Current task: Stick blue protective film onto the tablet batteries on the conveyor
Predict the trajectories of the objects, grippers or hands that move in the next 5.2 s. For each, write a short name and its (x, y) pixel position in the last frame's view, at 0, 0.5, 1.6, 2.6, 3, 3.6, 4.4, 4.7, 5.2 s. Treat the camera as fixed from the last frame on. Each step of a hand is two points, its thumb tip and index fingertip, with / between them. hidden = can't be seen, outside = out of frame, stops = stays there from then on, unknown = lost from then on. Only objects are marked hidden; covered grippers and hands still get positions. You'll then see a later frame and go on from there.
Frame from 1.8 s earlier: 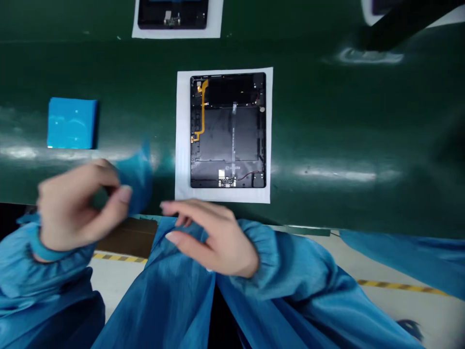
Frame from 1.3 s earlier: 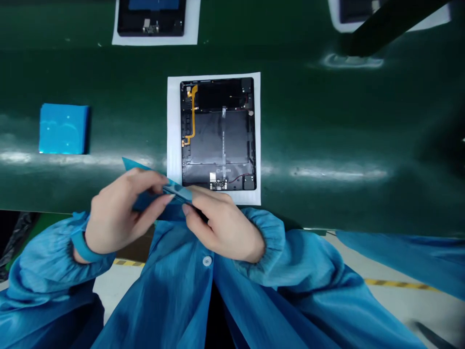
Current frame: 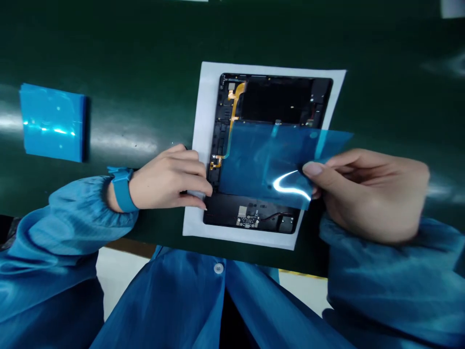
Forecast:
blue protective film: (276, 163) (276, 163) (275, 164) (267, 162) (270, 162) (312, 163) (297, 190) (268, 188) (261, 189)
left hand: (210, 206)/(208, 195) (212, 207)/(207, 194) (212, 206)/(207, 194) (209, 207)/(206, 194) (210, 206)/(207, 194) (218, 183)/(226, 172) (227, 164)/(266, 155) (199, 152)/(214, 117) (199, 147)/(213, 115)
right hand: (297, 168)/(311, 168) (295, 169)/(310, 170) (294, 169)/(307, 168) (292, 165)/(303, 170) (290, 165)/(301, 168) (289, 162)/(302, 156) (288, 183)/(276, 169) (223, 189)/(218, 155) (227, 189)/(235, 147)

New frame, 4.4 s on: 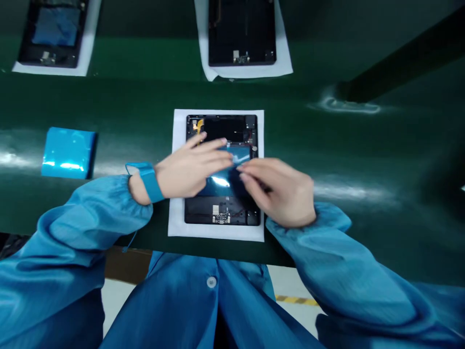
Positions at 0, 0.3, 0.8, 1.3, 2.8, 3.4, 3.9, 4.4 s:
open black tablet on white sheet: (222, 170) (222, 170) (222, 170) (222, 170) (278, 32) (258, 10) stops
open black tablet on white sheet: (242, 29) (242, 29) (242, 29) (242, 29) (176, 32) (170, 108) (226, 173) (229, 160)
blue protective film: (227, 172) (211, 173) (210, 175) (214, 177) (278, 30) (258, 10) stops
blue protective film: hidden hidden hidden hidden hidden hidden (77, 151) (98, 158)
left hand: (201, 172)/(227, 162) (180, 165)/(187, 141) (179, 162)/(187, 139) (205, 117)/(207, 102) (148, 44)/(143, 45) (132, 122)/(134, 117) (94, 155)/(85, 157) (90, 160)/(93, 167)
right hand: (241, 178)/(234, 170) (201, 190)/(195, 167) (204, 190)/(206, 160) (221, 181)/(231, 147) (304, 39)/(302, 32) (208, 92)/(201, 114) (252, 174)/(250, 173) (188, 219)/(187, 187)

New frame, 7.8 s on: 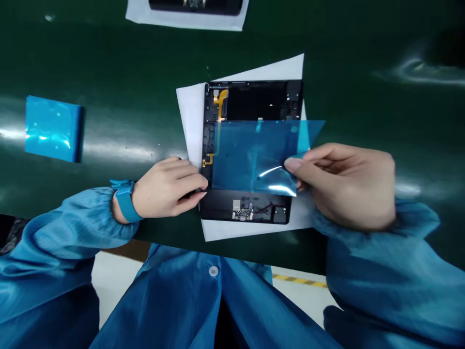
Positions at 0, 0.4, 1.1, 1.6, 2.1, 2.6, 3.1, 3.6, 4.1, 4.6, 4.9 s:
blue protective film: (260, 157) (262, 157) (263, 157) (259, 158) (255, 156) (254, 155) (256, 156) (271, 177) (259, 180) (250, 185) (254, 174)
left hand: (204, 191)/(202, 189) (205, 192)/(204, 191) (205, 193)/(204, 192) (205, 192)/(205, 189) (205, 191)/(204, 188) (204, 191)/(205, 188) (215, 176)/(223, 163) (246, 161)/(276, 156) (205, 139)/(214, 118) stops
right hand: (281, 164)/(291, 163) (277, 166)/(291, 166) (279, 167)/(290, 165) (279, 166)/(289, 166) (277, 164)/(286, 166) (273, 166)/(284, 165) (273, 164)/(295, 149) (311, 145)/(305, 143) (217, 171)/(220, 129) (227, 178)/(237, 137) (231, 205)/(235, 167)

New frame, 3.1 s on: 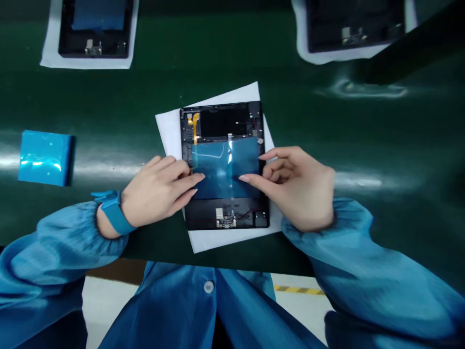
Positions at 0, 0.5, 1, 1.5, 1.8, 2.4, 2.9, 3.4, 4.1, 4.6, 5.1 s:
open black tablet on white sheet: (224, 166) (224, 166) (224, 166) (224, 166) (224, 166) (224, 166) (223, 179) (218, 185) outside outside outside
open black tablet on white sheet: (355, 24) (355, 24) (355, 24) (355, 24) (355, 24) (355, 24) (355, 24) (355, 24) (355, 24) (275, 38) (211, 49)
blue protective film: (226, 169) (228, 187) (218, 191) (209, 196) (219, 185) (226, 186) (225, 218) (195, 239) outside outside outside
left hand: (195, 189)/(203, 177) (223, 172)/(250, 166) (185, 156)/(192, 138) (185, 156)/(192, 137) (185, 157)/(192, 138) (187, 136)/(190, 131) (208, 112)/(204, 111) (193, 97)/(190, 101) (144, 114)/(139, 102) (149, 115)/(143, 102) (101, 136)/(81, 130)
right hand: (244, 174)/(262, 159) (272, 155)/(269, 154) (198, 184)/(198, 146) (207, 190)/(214, 153) (214, 214)/(215, 179) (243, 221)/(244, 190) (262, 186)/(263, 168) (260, 178)/(264, 159) outside/(184, 25) unknown

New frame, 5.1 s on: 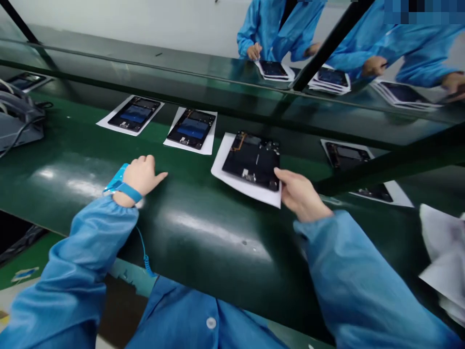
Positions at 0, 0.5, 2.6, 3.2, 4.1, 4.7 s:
open black tablet on white sheet: (252, 161) hidden (247, 218) stops
blue protective film: hidden (134, 181) (166, 207) (214, 251) (268, 214) (251, 212)
left hand: (166, 175)/(155, 168) (146, 182)/(137, 182) (154, 211)/(143, 215) (215, 279)/(215, 275) (227, 227)/(216, 229) (216, 233)/(208, 235)

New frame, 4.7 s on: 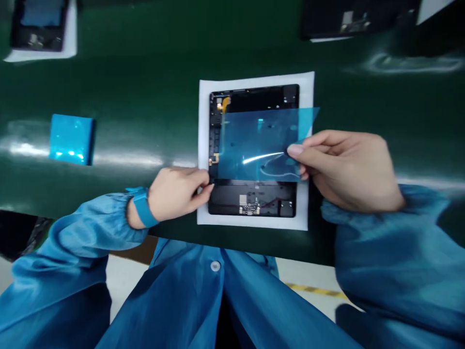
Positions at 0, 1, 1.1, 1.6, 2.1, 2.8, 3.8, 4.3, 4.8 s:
blue protective film: (263, 144) (268, 157) (268, 157) (266, 158) (262, 158) (256, 156) (266, 160) (266, 159) (263, 157)
left hand: (210, 186)/(202, 189) (211, 188)/(214, 185) (211, 188)/(214, 184) (210, 190)/(213, 184) (209, 189)/(213, 184) (211, 188)/(216, 178) (230, 139)/(238, 108) (232, 140)/(239, 110) (231, 133)/(236, 109)
right hand: (285, 152)/(295, 151) (284, 161)/(294, 159) (285, 161)/(293, 159) (283, 161)/(293, 160) (282, 161)/(291, 160) (279, 159)/(289, 152) (246, 183)/(240, 148) (251, 180)/(256, 145) (280, 167)/(286, 137)

